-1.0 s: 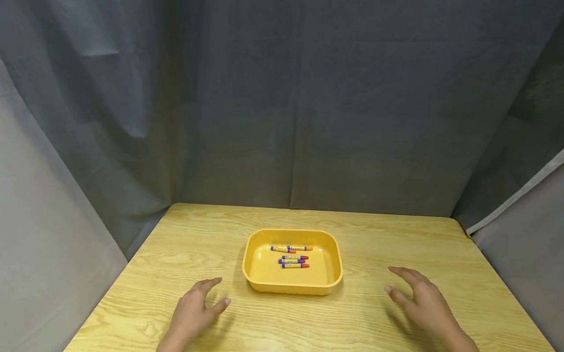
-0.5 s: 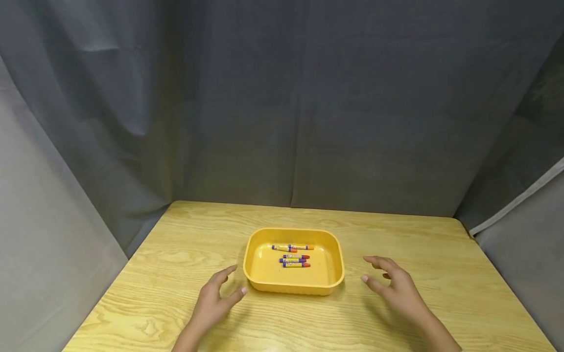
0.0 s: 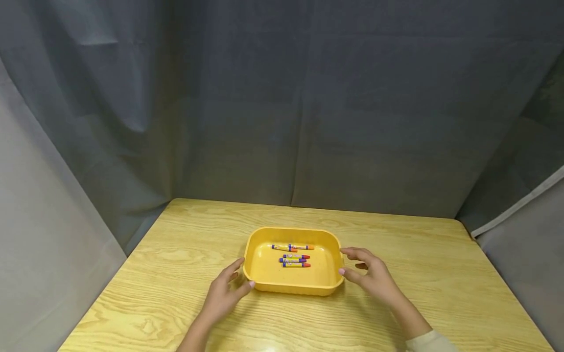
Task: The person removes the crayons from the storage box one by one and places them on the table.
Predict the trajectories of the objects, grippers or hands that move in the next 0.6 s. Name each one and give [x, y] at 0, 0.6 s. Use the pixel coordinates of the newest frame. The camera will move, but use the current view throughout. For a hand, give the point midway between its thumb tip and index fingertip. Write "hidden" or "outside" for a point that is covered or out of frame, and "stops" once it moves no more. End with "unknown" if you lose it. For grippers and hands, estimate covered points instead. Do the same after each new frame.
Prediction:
right hand: [346, 257] [321, 252]

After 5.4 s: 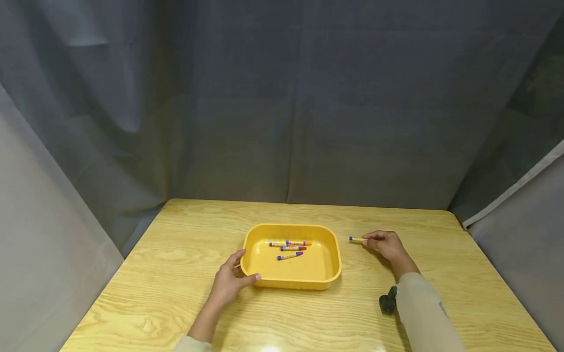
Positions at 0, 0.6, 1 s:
right hand: [369, 237] [366, 237] [361, 229]

